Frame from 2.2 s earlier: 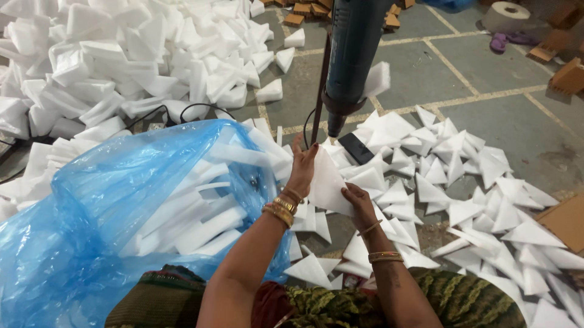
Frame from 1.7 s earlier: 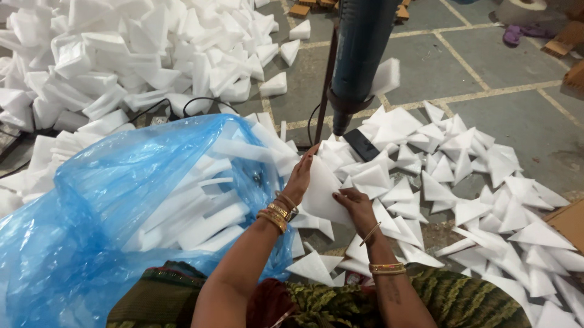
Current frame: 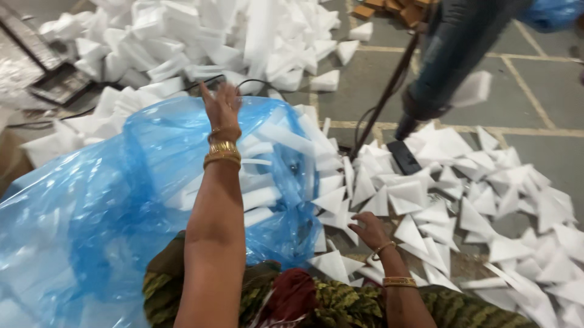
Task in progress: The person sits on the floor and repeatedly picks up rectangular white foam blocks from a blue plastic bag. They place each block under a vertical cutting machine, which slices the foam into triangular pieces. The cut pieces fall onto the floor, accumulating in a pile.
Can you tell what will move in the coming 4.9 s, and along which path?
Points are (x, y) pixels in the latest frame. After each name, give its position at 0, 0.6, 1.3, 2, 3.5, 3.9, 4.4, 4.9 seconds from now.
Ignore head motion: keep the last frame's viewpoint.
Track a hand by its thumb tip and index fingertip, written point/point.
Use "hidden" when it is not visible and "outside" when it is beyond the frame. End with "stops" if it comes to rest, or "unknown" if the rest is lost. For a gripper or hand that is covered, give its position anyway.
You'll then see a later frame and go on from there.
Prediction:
white foam corner protector: (258, 41) (264, 54) stops
white foam strip: hidden hidden hidden (288, 184) (328, 223) (336, 218) (372, 175) (343, 213)
white foam triangle: hidden hidden hidden (359, 216) (353, 206) (359, 203) (394, 167) (368, 195)
white foam strip: hidden hidden hidden (275, 202) (311, 245) stops
left hand: (231, 94)/(214, 90) (237, 177)/(228, 163) (237, 191)/(208, 168) (286, 190)/(281, 186) (332, 204)/(337, 185) (338, 196)/(345, 181) (376, 149)/(386, 152) (351, 188)/(360, 174)
right hand: (348, 226)/(353, 218) (370, 253)/(390, 230) (377, 251)/(403, 249) (360, 208)/(365, 208) (358, 207)/(361, 188) (366, 201)/(368, 183) (401, 157)/(399, 147) (377, 193)/(378, 179)

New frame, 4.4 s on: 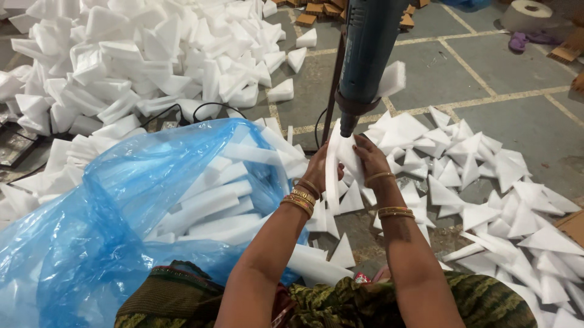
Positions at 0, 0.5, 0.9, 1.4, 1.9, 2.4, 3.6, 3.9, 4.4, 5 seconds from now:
white foam strip: (332, 169) (312, 210) (304, 222) (302, 218) (277, 192) (262, 183) (291, 205) (303, 219) (311, 219) (333, 166)
white foam triangle: (350, 157) (332, 188) (325, 198) (323, 197) (298, 202) (285, 199) (309, 223) (322, 236) (330, 238) (346, 187)
white foam triangle: hidden hidden hidden hidden hidden hidden (333, 186) (332, 194) (335, 198) (353, 151)
left hand: (329, 143)/(340, 144) (313, 185)/(319, 170) (304, 199)/(310, 182) (302, 198)/(310, 182) (264, 179)/(276, 177) (256, 177)/(262, 169) (290, 193)/(286, 168) (305, 205)/(302, 177) (310, 206)/(311, 178) (330, 143)/(333, 129)
right hand: (354, 146)/(350, 137) (339, 184)/(338, 171) (328, 194)/(328, 180) (326, 194)/(325, 181) (309, 211)/(303, 209) (312, 211)/(313, 194) (343, 190)/(338, 175) (339, 197)/(335, 181) (342, 202)/(336, 179) (359, 148)/(353, 132)

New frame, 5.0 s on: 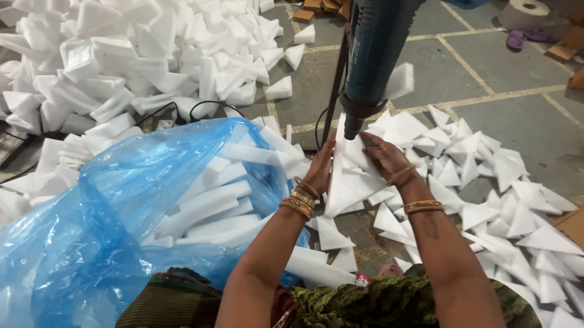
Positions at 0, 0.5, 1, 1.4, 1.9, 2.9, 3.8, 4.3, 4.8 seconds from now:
white foam strip: (336, 169) (324, 221) (320, 228) (314, 227) (335, 200) (341, 219) (340, 154) (330, 203) (325, 224)
white foam triangle: (349, 190) (345, 241) (341, 247) (331, 235) (320, 222) (323, 229) (321, 155) (313, 211) (308, 235)
white foam triangle: (356, 153) (345, 198) (340, 204) (310, 192) (339, 185) hidden hidden hidden hidden
left hand: (334, 146)/(336, 131) (322, 201)/(323, 179) (320, 211)/(316, 188) (313, 210)/(328, 198) (294, 195)/(301, 189) (328, 216)/(324, 187) (328, 136)/(330, 115) (320, 195)/(321, 171) (314, 219)/(314, 191)
right hand: (362, 150)/(356, 134) (355, 197)/(348, 178) (344, 203)/(338, 185) (365, 180)/(353, 171) (371, 181)/(369, 169) (343, 190)/(335, 186) (368, 121)/(335, 123) (343, 191)/(332, 169) (338, 204)/(322, 179)

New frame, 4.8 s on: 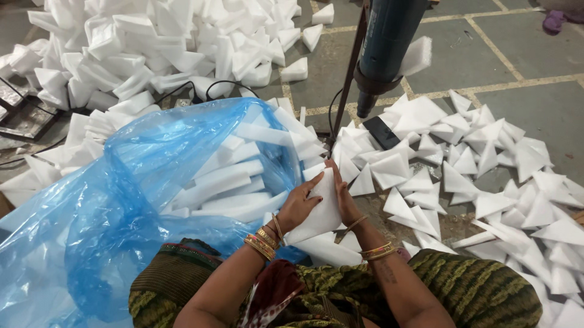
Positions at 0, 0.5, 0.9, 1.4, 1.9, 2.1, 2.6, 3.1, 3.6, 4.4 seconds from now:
white foam strip: (332, 204) (334, 213) (320, 182) (313, 183) (333, 188) (332, 190) (339, 179) (353, 123) (342, 177) (331, 198)
white foam triangle: (316, 213) (318, 221) (306, 189) (295, 190) (315, 197) (316, 199) (322, 186) (335, 126) (325, 185) (315, 208)
left hand: (322, 199)/(323, 171) (325, 204)/(327, 177) (305, 177)/(296, 149) (295, 177)/(286, 151) (318, 199)/(313, 168) (319, 201)/(314, 169) (325, 185)/(323, 155) (341, 119)/(342, 93) (332, 180)/(332, 151) (323, 205)/(322, 173)
right hand: (345, 184)/(332, 160) (372, 165)/(345, 148) (335, 186)/(320, 174) (318, 207)/(323, 172) (339, 180)/(331, 165) (339, 182)/(329, 168) (366, 164)/(337, 154) (374, 114)/(376, 98) (355, 176)/(348, 150) (334, 207)/(335, 171)

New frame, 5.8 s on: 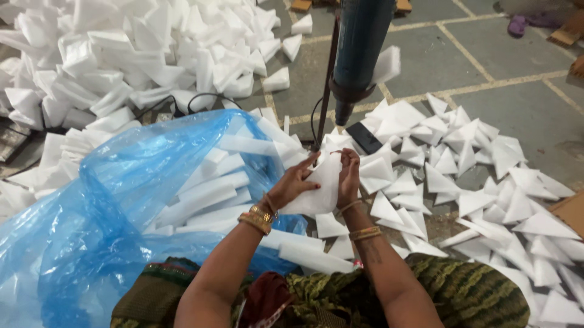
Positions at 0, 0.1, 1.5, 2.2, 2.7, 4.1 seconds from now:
white foam strip: (329, 185) (333, 175) (313, 188) (329, 190) (334, 192) hidden
white foam triangle: (313, 191) (316, 181) (310, 178) (326, 182) (333, 183) hidden
white foam triangle: hidden hidden (314, 198) (328, 201) (334, 201) hidden
white foam triangle: (330, 226) (330, 226) (330, 226) (330, 226) (330, 226) (323, 215)
left hand: (318, 187)/(320, 153) (320, 177)/(321, 149) (277, 183)/(276, 173) (298, 186)/(299, 174) (309, 191)/(309, 172) (283, 246)/(290, 225)
right hand: (359, 159)/(345, 149) (362, 151)/(347, 142) (340, 195)/(338, 179) (344, 203)/(336, 185) (346, 201)/(339, 184) (329, 234)/(333, 211)

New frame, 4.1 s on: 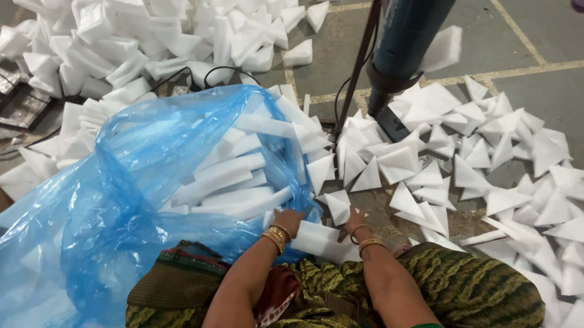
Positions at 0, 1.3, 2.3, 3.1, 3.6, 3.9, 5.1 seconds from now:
white foam strip: (297, 226) (290, 170) (307, 186) (306, 196) (313, 196) (314, 197) (350, 145)
white foam triangle: (338, 206) (335, 199) (328, 185) (333, 182) (336, 181) (336, 181) (375, 138)
left hand: (295, 235)/(303, 214) (285, 187)/(280, 164) (311, 178)/(303, 180) (310, 184)/(313, 159) (314, 185)/(318, 159) (315, 184)/(318, 158) (346, 117)/(358, 114)
right hand: (343, 226)/(349, 202) (337, 206)/(332, 204) (336, 189)/(337, 175) (346, 185)/(343, 165) (344, 183)/(343, 165) (345, 183)/(343, 164) (379, 128)/(376, 110)

